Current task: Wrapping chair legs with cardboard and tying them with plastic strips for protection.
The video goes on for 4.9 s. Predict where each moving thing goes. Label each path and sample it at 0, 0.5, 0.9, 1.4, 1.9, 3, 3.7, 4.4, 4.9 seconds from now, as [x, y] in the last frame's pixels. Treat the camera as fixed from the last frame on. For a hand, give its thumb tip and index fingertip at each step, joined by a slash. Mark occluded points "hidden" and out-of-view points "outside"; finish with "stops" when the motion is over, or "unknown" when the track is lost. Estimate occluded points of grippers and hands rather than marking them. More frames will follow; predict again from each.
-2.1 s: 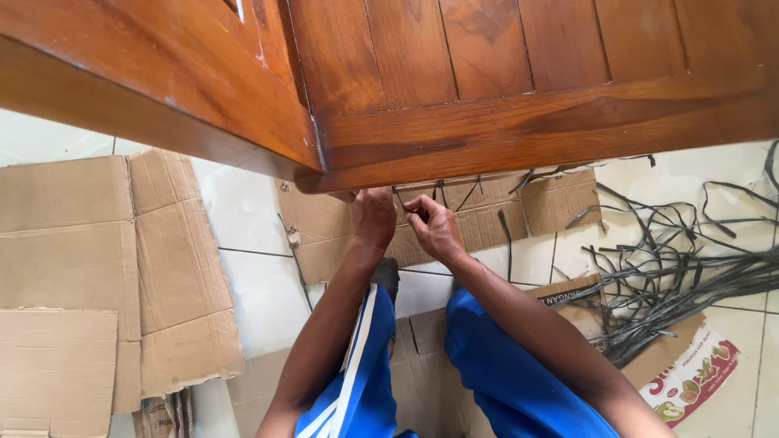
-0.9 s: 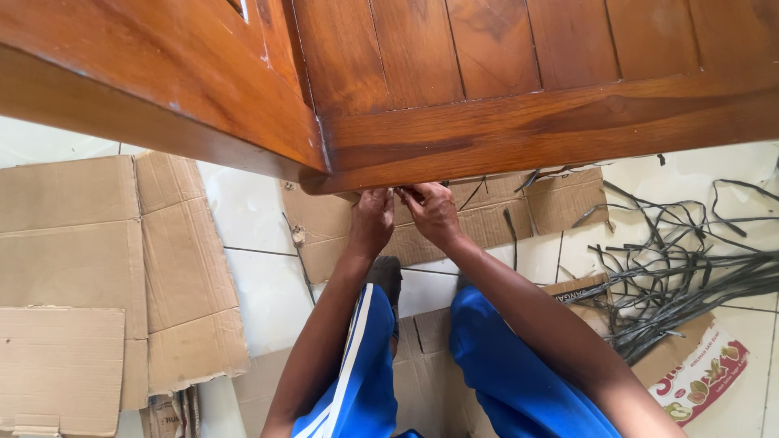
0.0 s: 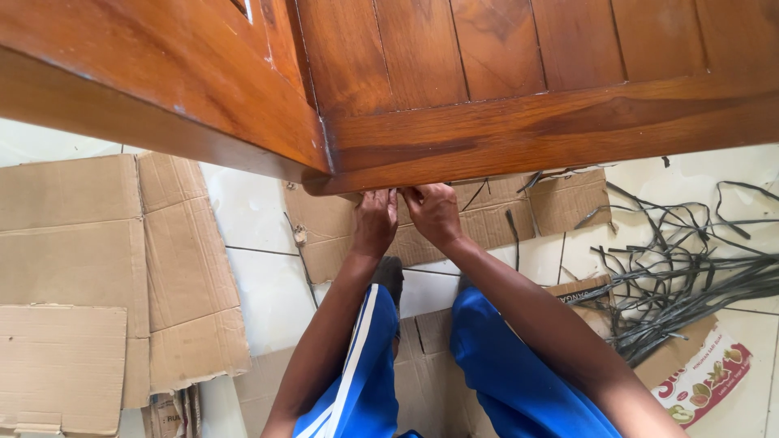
black plastic strip: [399, 191] [397, 190] [399, 190] [399, 191] [398, 192] [405, 201] [419, 222] stops
left hand: [396, 191]/[393, 192] [391, 191]/[390, 191] [394, 191]/[394, 184] [395, 194]/[395, 186] [390, 196]/[391, 190] [393, 194]/[392, 199] [401, 199]/[396, 176] [347, 344]/[332, 314] [269, 410]/[253, 361]
right hand: [404, 188]/[404, 192] [400, 191]/[407, 199] [403, 193]/[402, 194] [405, 196]/[403, 193] [404, 200]/[404, 195] [412, 218]/[412, 213] [503, 251]/[507, 240] [548, 284]/[559, 263] [628, 320]/[641, 301]

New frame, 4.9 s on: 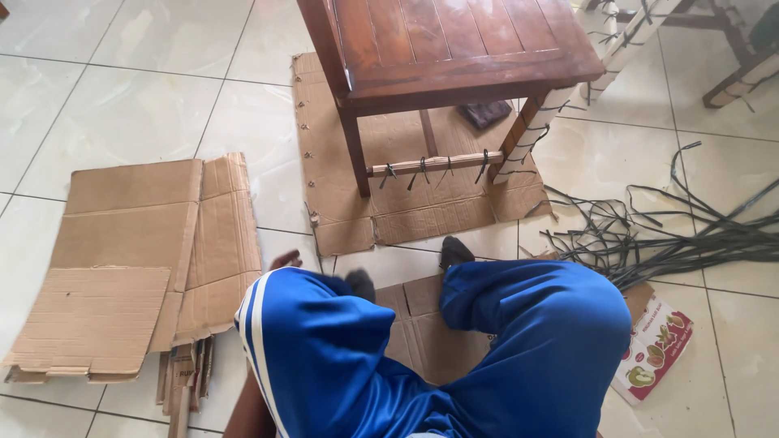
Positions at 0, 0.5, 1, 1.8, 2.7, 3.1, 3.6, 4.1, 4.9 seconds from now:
wooden chair: [438, 61] [438, 61] [438, 61] [409, 50] [421, 71] [426, 73] [431, 81] [345, 123] [345, 123]
large stapled cardboard sheet: [414, 148] [414, 148] [414, 148] [414, 148] [398, 164] [396, 169] [399, 180] [373, 164] [373, 164]
black plastic strip: hidden [539, 260] [508, 112] [462, 155] [471, 147] [483, 146] [491, 153] [400, 232] [318, 297]
left hand: [286, 317]/[275, 298] [300, 191]/[297, 177] [353, 149]/[329, 138] [326, 118]/[347, 119] [334, 124]/[349, 124] [344, 122]/[363, 122] [370, 146]/[372, 133] [358, 242]/[358, 232] [285, 327]/[278, 327]
right hand: [520, 252]/[526, 241] [545, 241]/[549, 235] [506, 104]/[503, 96] [473, 109]/[459, 137] [484, 99]/[476, 124] [497, 88]/[490, 115] [506, 96]/[487, 132] [406, 232]/[412, 225] [329, 292]/[334, 292]

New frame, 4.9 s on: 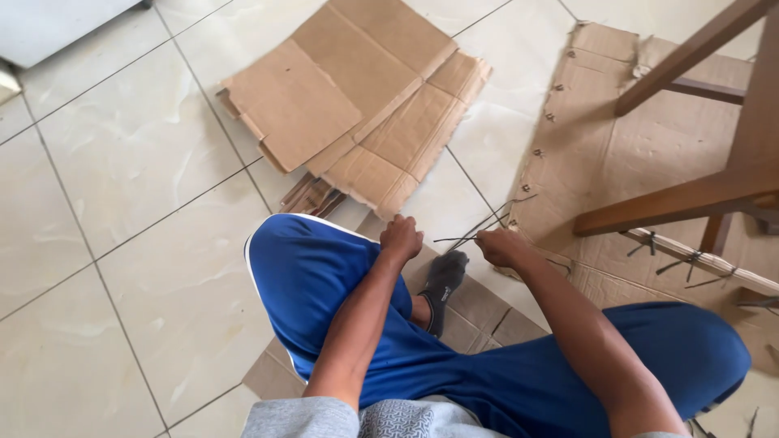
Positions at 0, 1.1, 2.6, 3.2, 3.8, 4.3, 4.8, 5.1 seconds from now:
black plastic strip: [469, 238] [448, 229] [510, 214] [518, 214] [522, 264] [534, 276] [614, 197] [636, 191]
cardboard piece with red print and grey tape: hidden hidden [478, 198] [510, 201] [489, 235] [534, 228] [601, 168] [599, 175]
cardboard piece with green logo: hidden [299, 190] [473, 178] [496, 184] [412, 157] [437, 114] stops
plain creased cardboard piece: hidden [295, 193] [444, 186] [471, 193] stops
left hand: [420, 234]/[412, 227] [336, 205]/[333, 204] [434, 221]/[431, 195] [462, 205]/[461, 204] [417, 189]/[403, 169] [527, 232]/[542, 192] [590, 193]/[585, 163] [599, 193]/[593, 165]
right hand: [479, 242]/[480, 244] [457, 234]/[461, 238] [508, 225]/[509, 229] [512, 220]/[510, 233] [513, 237]/[520, 234] [551, 212]/[541, 220] [603, 192]/[604, 188] [633, 186]/[637, 186]

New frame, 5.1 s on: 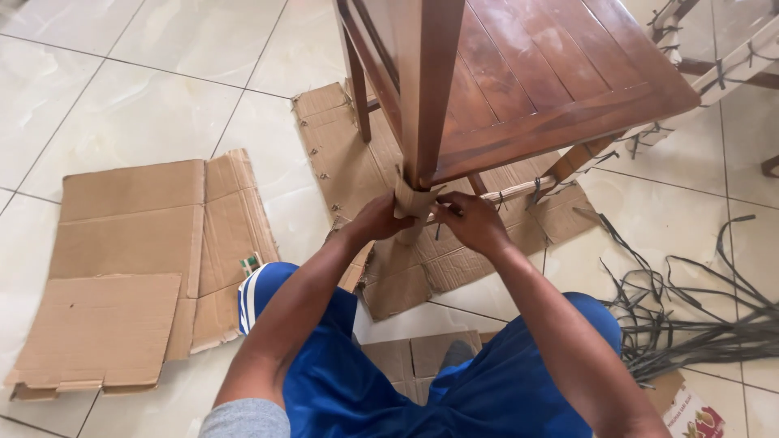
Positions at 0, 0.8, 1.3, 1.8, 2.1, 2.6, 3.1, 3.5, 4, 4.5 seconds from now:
black plastic strip: [441, 209] [448, 206] [467, 203] [435, 220] [425, 220] [417, 217] [394, 196] [399, 197] [402, 210] [414, 215]
left hand: [423, 222]/[404, 201] [436, 214]/[409, 183] [440, 209]/[414, 184] [437, 214]/[415, 193] [439, 218]/[417, 181] [428, 227]/[409, 160] [404, 233]/[410, 187] [397, 202]/[400, 197] [394, 211]/[394, 217] [403, 220]/[401, 225]
right hand: [435, 210]/[440, 203] [455, 208]/[458, 212] [474, 198]/[484, 205] [428, 220]/[433, 222] [402, 217]/[425, 221] [402, 218]/[430, 220] [406, 220]/[424, 208] [409, 218]/[425, 212] [405, 216]/[429, 216] [416, 213]/[430, 206]

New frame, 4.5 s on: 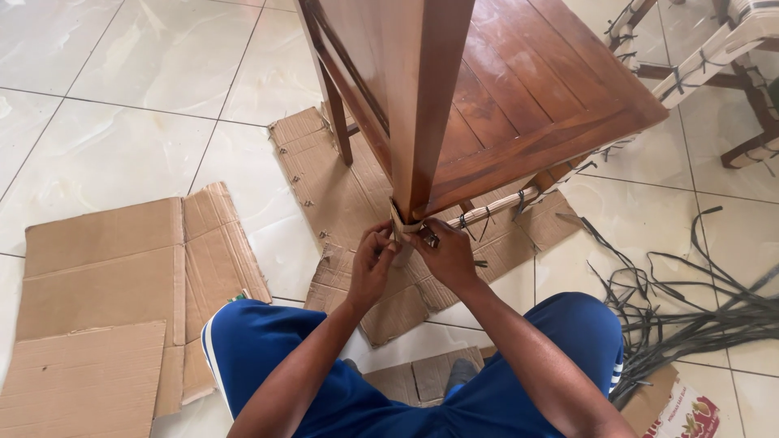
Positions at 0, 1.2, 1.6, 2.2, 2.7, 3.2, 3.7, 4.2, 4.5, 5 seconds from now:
black plastic strip: [404, 238] [410, 251] [412, 260] [411, 260] [410, 244] [414, 244] [413, 246] [409, 245] stops
left hand: [393, 245]/[391, 250] [408, 250]/[410, 251] [406, 250]/[406, 254] [414, 258]/[414, 258] [407, 261]/[410, 247] [408, 253]/[410, 247] [407, 244]/[409, 247] [407, 247]/[407, 249] [407, 248]/[408, 249] [406, 261]/[406, 257]
right hand: [405, 237]/[419, 228] [421, 259]/[417, 262] [417, 274]/[417, 281] [407, 240]/[411, 243] [416, 239]/[416, 250] [425, 254]/[423, 252] [434, 266]/[425, 262] [410, 257]/[412, 246] [417, 247]/[417, 244] [412, 253]/[408, 249]

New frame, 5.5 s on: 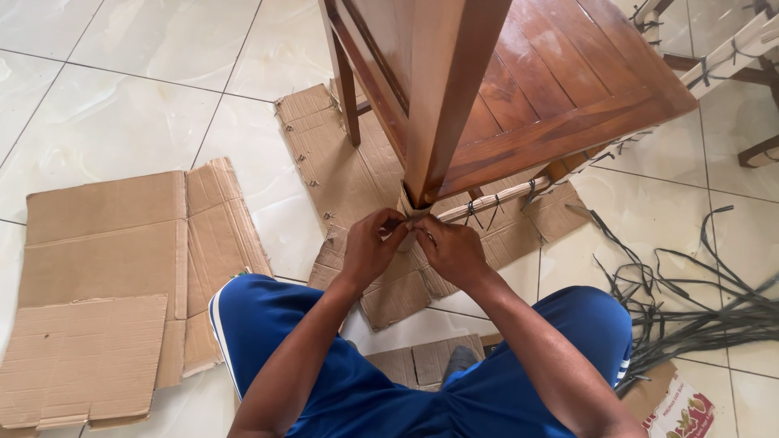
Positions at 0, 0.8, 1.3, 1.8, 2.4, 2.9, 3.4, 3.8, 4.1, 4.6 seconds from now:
left hand: [408, 226]/[407, 224] [412, 222]/[412, 217] [407, 223]/[411, 221] [411, 232]/[412, 224] [413, 219]/[410, 217] [418, 222]/[418, 227] [407, 223]/[406, 224] [414, 225]/[410, 225] [403, 210]/[400, 215] [401, 210]/[398, 213]
right hand: [418, 231]/[421, 230] [427, 220]/[430, 219] [425, 224]/[421, 224] [422, 224]/[421, 227] [425, 226]/[425, 230] [424, 224]/[424, 229] [425, 224]/[423, 229] [424, 226]/[423, 228] [427, 223]/[421, 218] [439, 217]/[435, 213]

